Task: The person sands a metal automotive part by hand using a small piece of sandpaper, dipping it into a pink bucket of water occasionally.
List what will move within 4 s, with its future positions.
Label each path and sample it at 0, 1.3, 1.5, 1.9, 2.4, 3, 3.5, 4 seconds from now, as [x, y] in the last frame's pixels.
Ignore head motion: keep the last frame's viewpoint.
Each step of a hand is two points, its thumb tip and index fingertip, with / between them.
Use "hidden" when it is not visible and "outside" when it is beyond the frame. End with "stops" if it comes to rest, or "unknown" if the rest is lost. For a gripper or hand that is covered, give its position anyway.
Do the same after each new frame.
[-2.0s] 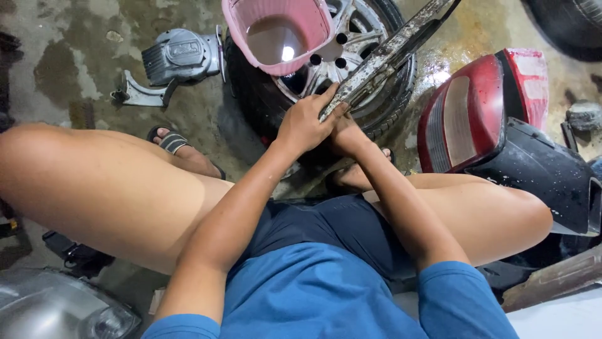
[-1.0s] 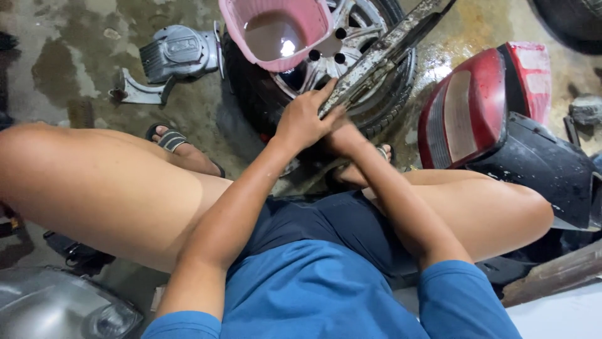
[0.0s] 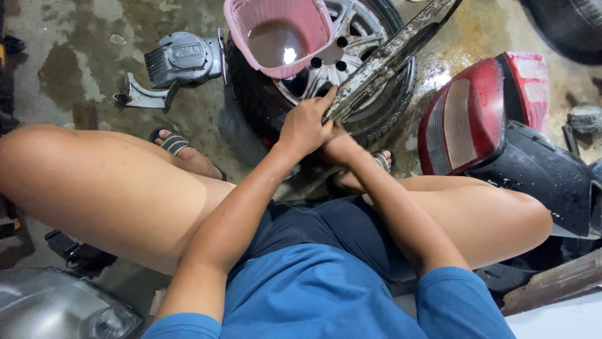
left hand: [330, 123]/[336, 87] [333, 123]/[340, 90] [332, 122]/[339, 88] [333, 123]/[340, 89] [334, 122]/[340, 88] [345, 107]/[338, 83] [348, 110]/[344, 86] [344, 114]/[342, 88]
right hand: [323, 135]/[320, 132] [333, 127]/[338, 130] [325, 133]/[332, 136] [332, 130]/[340, 134] [333, 128]/[337, 130] [332, 142]/[328, 132] stops

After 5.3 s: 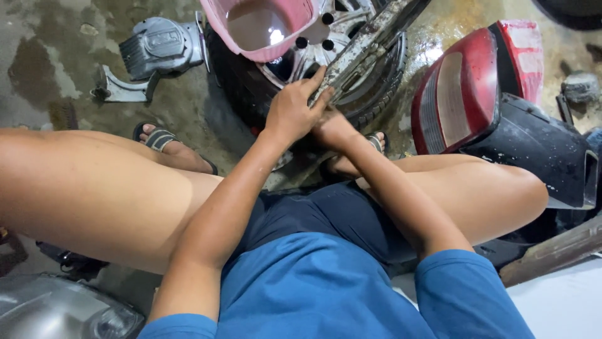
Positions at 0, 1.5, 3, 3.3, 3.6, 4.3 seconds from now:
right hand: [325, 119]/[323, 117] [325, 136]/[326, 134] [321, 126]/[318, 118] [322, 123]/[319, 115] [319, 123]/[317, 116] [312, 126]/[310, 120]

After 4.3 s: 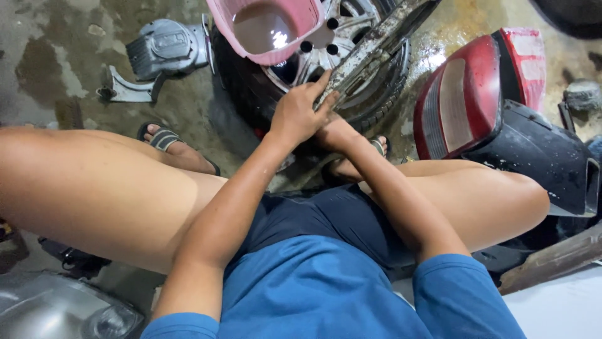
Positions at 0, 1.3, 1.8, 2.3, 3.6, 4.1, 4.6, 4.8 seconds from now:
right hand: [318, 127]/[316, 120] [324, 121]/[324, 116] [317, 126]/[316, 122] [328, 118]/[329, 114] [317, 127]/[319, 125] [326, 116]/[328, 114] [315, 126]/[318, 125] [319, 123]/[323, 122]

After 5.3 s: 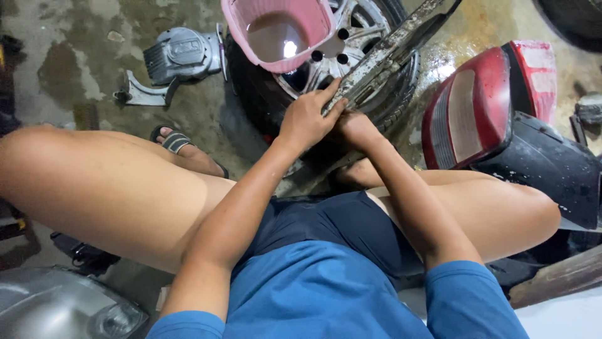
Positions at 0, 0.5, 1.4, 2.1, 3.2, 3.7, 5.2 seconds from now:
right hand: [332, 127]/[337, 127] [322, 144]/[327, 146] [336, 131]/[339, 134] [329, 131]/[334, 134] [318, 136]/[325, 140] [321, 143]/[324, 144] [329, 132]/[330, 126]

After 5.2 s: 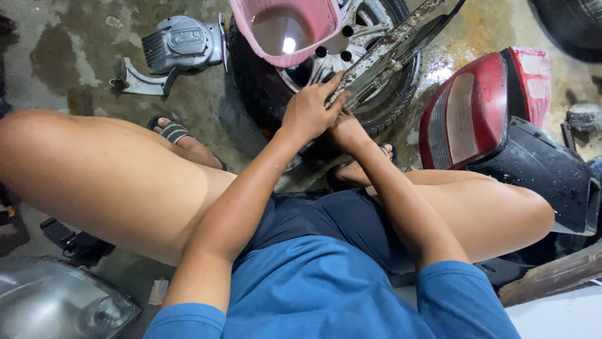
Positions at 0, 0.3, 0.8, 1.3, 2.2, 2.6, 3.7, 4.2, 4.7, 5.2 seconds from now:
right hand: [326, 129]/[328, 123] [320, 134]/[322, 128] [337, 123]/[338, 118] [330, 127]/[327, 115] [323, 126]/[329, 119] [309, 133]/[314, 129] [329, 122]/[334, 124] [332, 121]/[335, 121] [326, 123]/[331, 124] [340, 120]/[340, 117]

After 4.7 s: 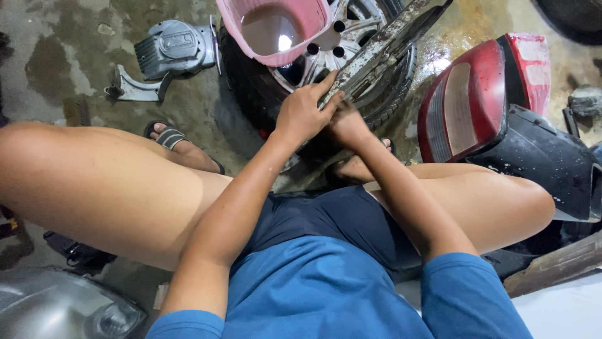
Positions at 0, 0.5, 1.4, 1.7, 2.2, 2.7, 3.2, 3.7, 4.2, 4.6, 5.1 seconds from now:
long dirty metal engine cover: [378, 55] [373, 55] [375, 56] [377, 55] [376, 54] [375, 56] [378, 54] [355, 64] [344, 72] [347, 67] [343, 82]
small brown piece of sandpaper: hidden hidden hidden hidden hidden hidden hidden [355, 102] [362, 111] [353, 117] [365, 117]
left hand: [339, 99]/[335, 74] [342, 94]/[336, 69] [338, 100]/[335, 74] [339, 98]/[336, 72] [343, 97]/[336, 72] [340, 99]/[334, 74] [340, 99]/[336, 74] [324, 89]/[322, 61] [292, 89]/[298, 61] [294, 86]/[307, 53] [290, 92]/[302, 73]
right hand: [322, 121]/[327, 122] [336, 118]/[336, 114] [319, 126]/[323, 122] [316, 123]/[321, 119] [303, 129]/[306, 123] [319, 122]/[324, 118] [337, 118]/[339, 117] [358, 84]/[355, 79] [370, 89]/[368, 86] [352, 101]/[354, 97] [374, 98]/[369, 97]

